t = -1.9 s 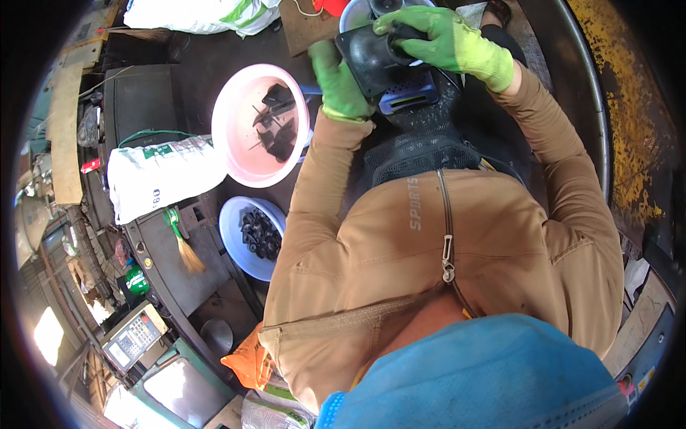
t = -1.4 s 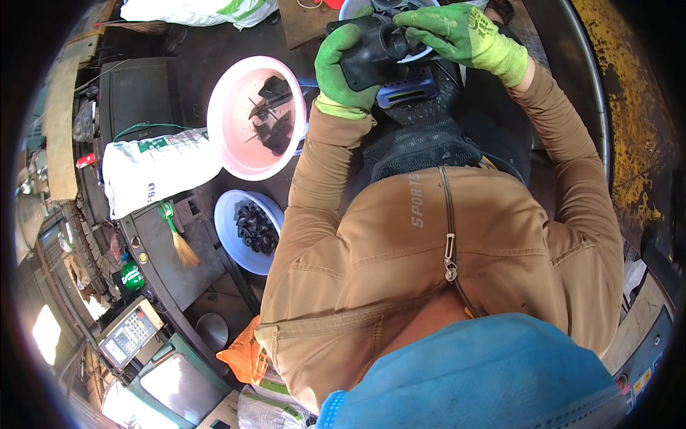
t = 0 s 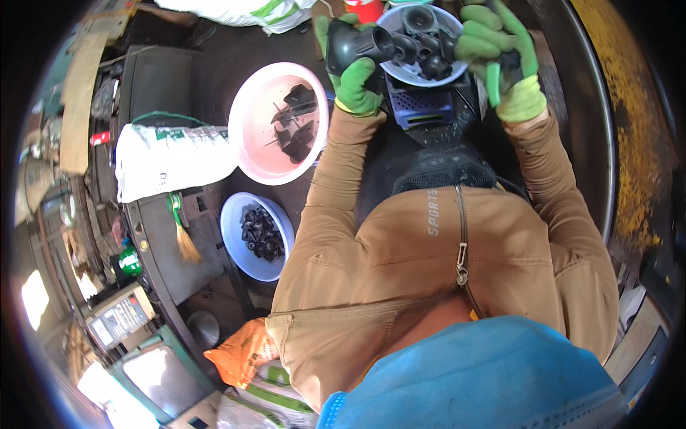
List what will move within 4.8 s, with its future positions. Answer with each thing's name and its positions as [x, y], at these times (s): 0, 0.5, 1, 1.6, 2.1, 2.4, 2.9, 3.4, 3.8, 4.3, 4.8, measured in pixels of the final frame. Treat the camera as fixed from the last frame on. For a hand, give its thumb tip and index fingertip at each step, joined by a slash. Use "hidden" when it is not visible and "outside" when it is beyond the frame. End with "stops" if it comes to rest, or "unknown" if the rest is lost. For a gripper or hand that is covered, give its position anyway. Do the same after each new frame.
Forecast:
black plastic flanged funnel part: [357, 46] [303, 81] [338, 208] hidden hidden hidden hidden hidden hidden hidden hidden
black plastic flanged funnel part: [403, 48] [403, 48] [403, 48] [403, 48] [403, 48] [408, 49] [430, 52] [455, 53] [459, 57] [462, 70] [462, 62]
green trimming knife with black wrap: [501, 73] [459, 69] [452, 55] [458, 56] [487, 54] [491, 57] [470, 88] hidden hidden hidden [476, 112]
left hand: [369, 61]/[348, 17] [260, 88]/[284, 53] [325, 207]/[330, 200] [260, 208]/[262, 198] [386, 63]/[389, 56] [411, 58]/[399, 42] [448, 59]/[433, 27] [479, 63]/[451, 31] [483, 64]/[448, 34] [480, 90]/[472, 52] [455, 82]/[467, 39]
right hand: [496, 4]/[477, 5] [434, 28]/[426, 34] [428, 26]/[424, 31] [439, 30]/[432, 36] [488, 27]/[477, 25] [493, 29]/[481, 31] [455, 38]/[436, 37] [448, 74]/[453, 54] [438, 69]/[438, 43] [459, 107]/[444, 68] [452, 78]/[438, 54]

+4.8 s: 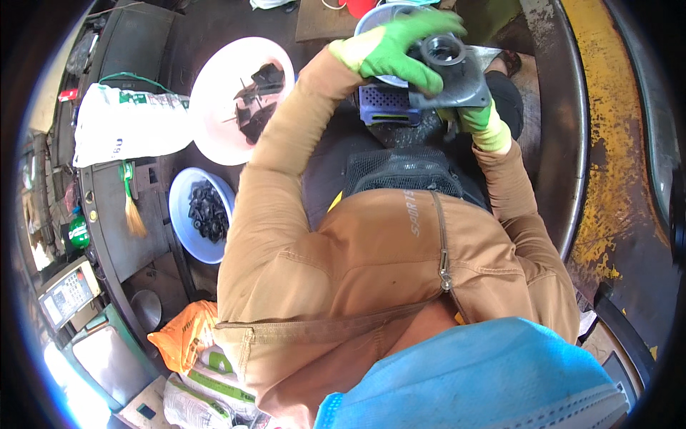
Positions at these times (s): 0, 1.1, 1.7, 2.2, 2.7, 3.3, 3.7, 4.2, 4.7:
black plastic flanged funnel part: [448, 69] [433, 110] [453, 67] [449, 100] [416, 53] [387, 71] [390, 76] [382, 57] [388, 53]
green trimming knife with black wrap: [450, 121] hidden hidden hidden [459, 97] hidden hidden hidden hidden
left hand: [436, 88]/[459, 47] [427, 134]/[460, 115] [470, 89]/[461, 48] [454, 121]/[473, 93] [417, 81]/[442, 33] [357, 30]/[405, 41] [377, 44]/[402, 39] [362, 57]/[379, 31] [392, 75]/[381, 8]
right hand: [434, 83]/[423, 56] [433, 104]/[417, 81] [422, 76]/[429, 49] [432, 128]/[424, 89] [456, 49]/[439, 56] [442, 67]/[430, 47] [439, 80]/[426, 57] [425, 87]/[416, 62] [420, 78]/[404, 92]

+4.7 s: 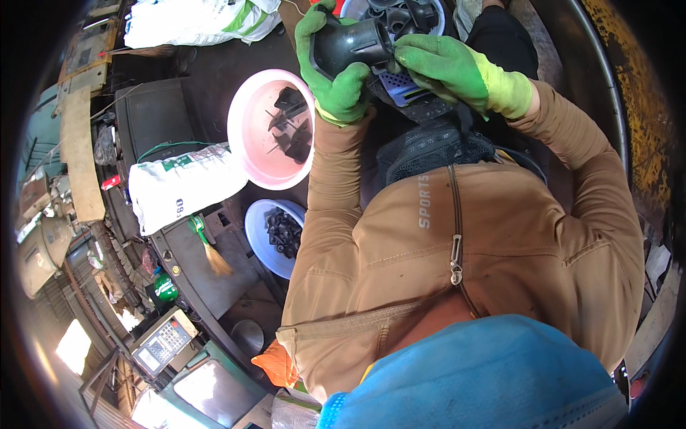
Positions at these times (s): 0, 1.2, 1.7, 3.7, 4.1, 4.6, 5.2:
black plastic flanged funnel part: [349, 47] [276, 75] [256, 121] [320, 84] [277, 117] [310, 226] hidden
green trimming knife with black wrap: hidden [431, 70] [423, 77] [419, 114] [420, 74] [438, 53] [433, 40]
left hand: [364, 65]/[321, 11] [235, 97]/[257, 51] [223, 142]/[233, 106] [338, 93]/[286, 49] [249, 134]/[247, 104] [311, 223]/[307, 224] [436, 72]/[430, 53]
right hand: [398, 52]/[394, 71] [417, 40]/[410, 49] [386, 38]/[380, 48] [373, 83]/[366, 101] [388, 30]/[375, 40] [427, 35]/[419, 39] [524, 33]/[528, 5]

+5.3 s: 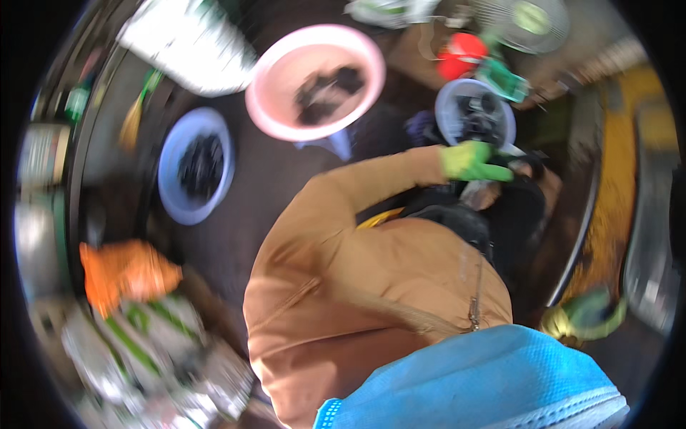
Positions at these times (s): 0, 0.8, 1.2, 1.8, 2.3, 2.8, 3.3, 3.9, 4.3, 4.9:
black molded part with sprue: hidden hidden hidden hidden hidden [335, 83] [350, 75] stops
green trimming knife with black wrap: [512, 163] [636, 180] [638, 156] [635, 147] [609, 136] hidden hidden [432, 163] [437, 155] [431, 169]
yellow sliding machine door with window: [643, 225] hidden hidden hidden [658, 160] [641, 137] [642, 135] [660, 216] [663, 250] [663, 250]
left hand: [502, 183]/[500, 175] [636, 202]/[639, 202] [644, 173]/[643, 176] [641, 160]/[640, 165] [627, 134]/[626, 151] [329, 85]/[328, 87] [330, 75]/[330, 70] [441, 131]/[443, 139] [443, 155]/[443, 164] [434, 152]/[433, 158]

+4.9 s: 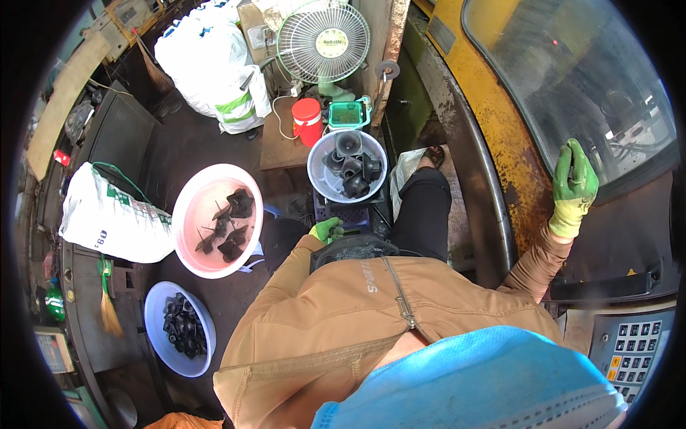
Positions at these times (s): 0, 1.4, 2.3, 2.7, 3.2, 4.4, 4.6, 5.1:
black plastic flanged funnel part: [356, 186] [356, 186] [356, 186] [356, 186] [356, 186] [375, 176] [374, 179] [379, 211]
green trimming knife with black wrap: [345, 232] [346, 231] [346, 232] [347, 225] [380, 189] hidden hidden hidden
left hand: [336, 218]/[342, 222] [334, 217]/[338, 221] [334, 217]/[337, 221] [335, 211]/[343, 221] [378, 206]/[381, 214] [388, 182]/[373, 153] [386, 185]/[373, 149] [376, 218]/[398, 194]
right hand: [567, 150]/[572, 140] [563, 151]/[566, 142] [564, 150]/[567, 142] [569, 156]/[573, 144] [378, 191]/[367, 186] [364, 186]/[367, 167] [356, 195]/[358, 168] [367, 209]/[361, 188]

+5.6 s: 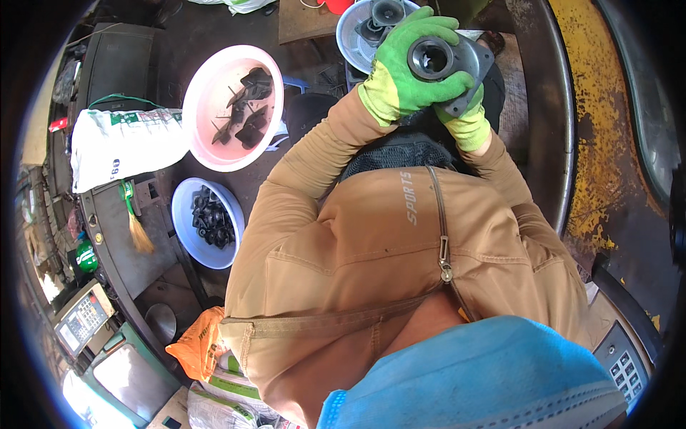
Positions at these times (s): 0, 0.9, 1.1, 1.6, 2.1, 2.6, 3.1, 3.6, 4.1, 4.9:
black plastic flanged funnel part: [445, 64] [438, 70] [442, 56] [441, 73] [443, 59] [451, 95] [446, 53] [448, 85] [447, 117] [401, 41]
left hand: [461, 84]/[449, 42] [439, 101]/[465, 64] [465, 83]/[458, 37] [455, 93]/[459, 54] [470, 75]/[451, 34] [453, 120]/[475, 87] [476, 81]/[456, 27] [467, 115]/[471, 69] [443, 147]/[474, 116] [403, 39]/[398, 16]
right hand: [422, 76]/[425, 49] [432, 90]/[418, 57] [422, 70]/[425, 37] [423, 98]/[420, 60] [418, 77]/[420, 45] [429, 125]/[412, 77] [422, 73]/[425, 39] [426, 110]/[426, 59] [428, 90]/[423, 68] [452, 40]/[429, 35]

